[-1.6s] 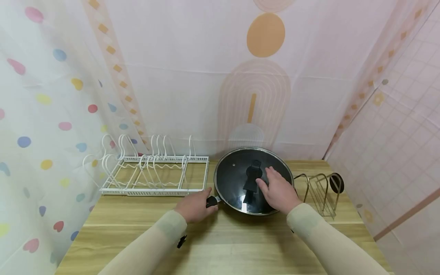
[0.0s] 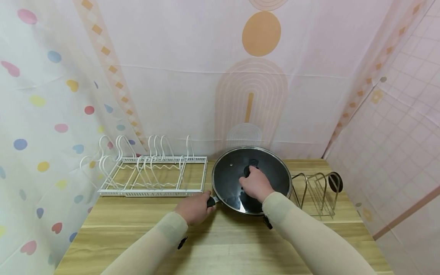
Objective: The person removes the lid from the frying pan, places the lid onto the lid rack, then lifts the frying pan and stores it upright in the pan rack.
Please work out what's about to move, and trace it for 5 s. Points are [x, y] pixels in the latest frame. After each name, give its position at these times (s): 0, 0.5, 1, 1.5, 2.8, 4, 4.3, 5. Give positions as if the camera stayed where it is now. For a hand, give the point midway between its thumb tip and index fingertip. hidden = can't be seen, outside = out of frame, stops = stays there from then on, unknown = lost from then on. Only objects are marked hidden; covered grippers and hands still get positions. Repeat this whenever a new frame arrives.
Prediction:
glass lid with black handle: [252, 180] [251, 180] [252, 180] [255, 178] [266, 167] [290, 155] [296, 153] [313, 149]
right hand: [236, 172] [235, 171] [232, 173] [236, 171] [243, 165] [264, 157] [270, 155] [283, 153]

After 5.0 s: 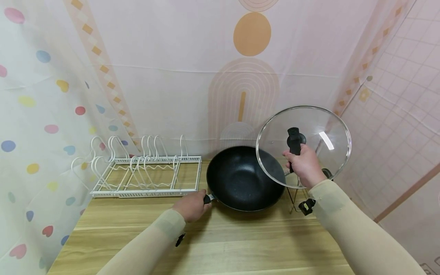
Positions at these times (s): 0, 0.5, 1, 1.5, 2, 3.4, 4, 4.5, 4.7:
glass lid with black handle: [304, 147] [313, 146] [321, 145] [327, 145] [333, 146] [339, 146] [345, 146] stops
right hand: [276, 151] [285, 150] [290, 150] [296, 150] [300, 150] [305, 150] [311, 150] stops

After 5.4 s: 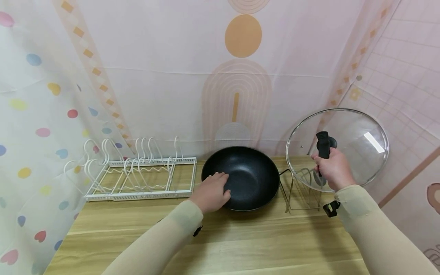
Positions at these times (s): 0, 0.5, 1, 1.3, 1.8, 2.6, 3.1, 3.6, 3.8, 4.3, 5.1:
glass lid with black handle: [338, 150] [337, 151] [337, 151] [337, 153] [337, 154] [337, 157] [334, 158] [332, 159] [330, 160] [328, 161] [325, 164]
left hand: [219, 183] [247, 183] [265, 183] [273, 183] [281, 184] [286, 186] [284, 185] stops
right hand: [303, 155] [303, 156] [304, 156] [303, 157] [304, 159] [304, 161] [302, 162] [300, 163] [300, 164] [298, 165] [296, 168]

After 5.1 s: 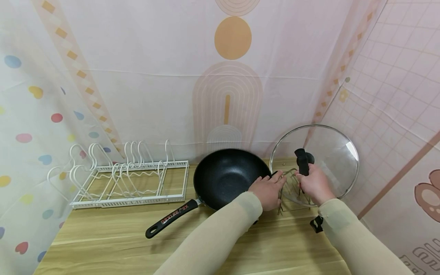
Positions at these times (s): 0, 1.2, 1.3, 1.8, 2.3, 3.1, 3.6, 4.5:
glass lid with black handle: [314, 165] [311, 167] [310, 167] [308, 170] stops
left hand: [273, 189] [272, 189] [272, 189] [272, 188] [272, 188] [272, 188] [270, 187] [256, 186]
right hand: [287, 170] [283, 172] [284, 172] [278, 176] [279, 176] [278, 180] stops

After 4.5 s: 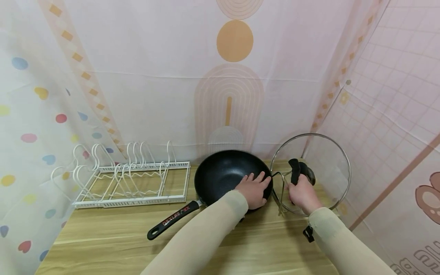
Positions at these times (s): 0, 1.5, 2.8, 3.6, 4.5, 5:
left hand: [258, 188] [238, 188] [215, 183] [203, 188] [194, 197] [189, 201]
right hand: [280, 181] [274, 171] [250, 185] [249, 188] stops

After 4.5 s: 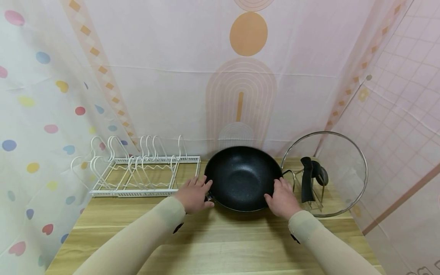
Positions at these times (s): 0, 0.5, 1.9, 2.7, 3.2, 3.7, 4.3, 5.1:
left hand: [203, 191] [199, 195] [193, 197] [195, 199] [194, 202] [194, 202] [194, 204] [195, 207]

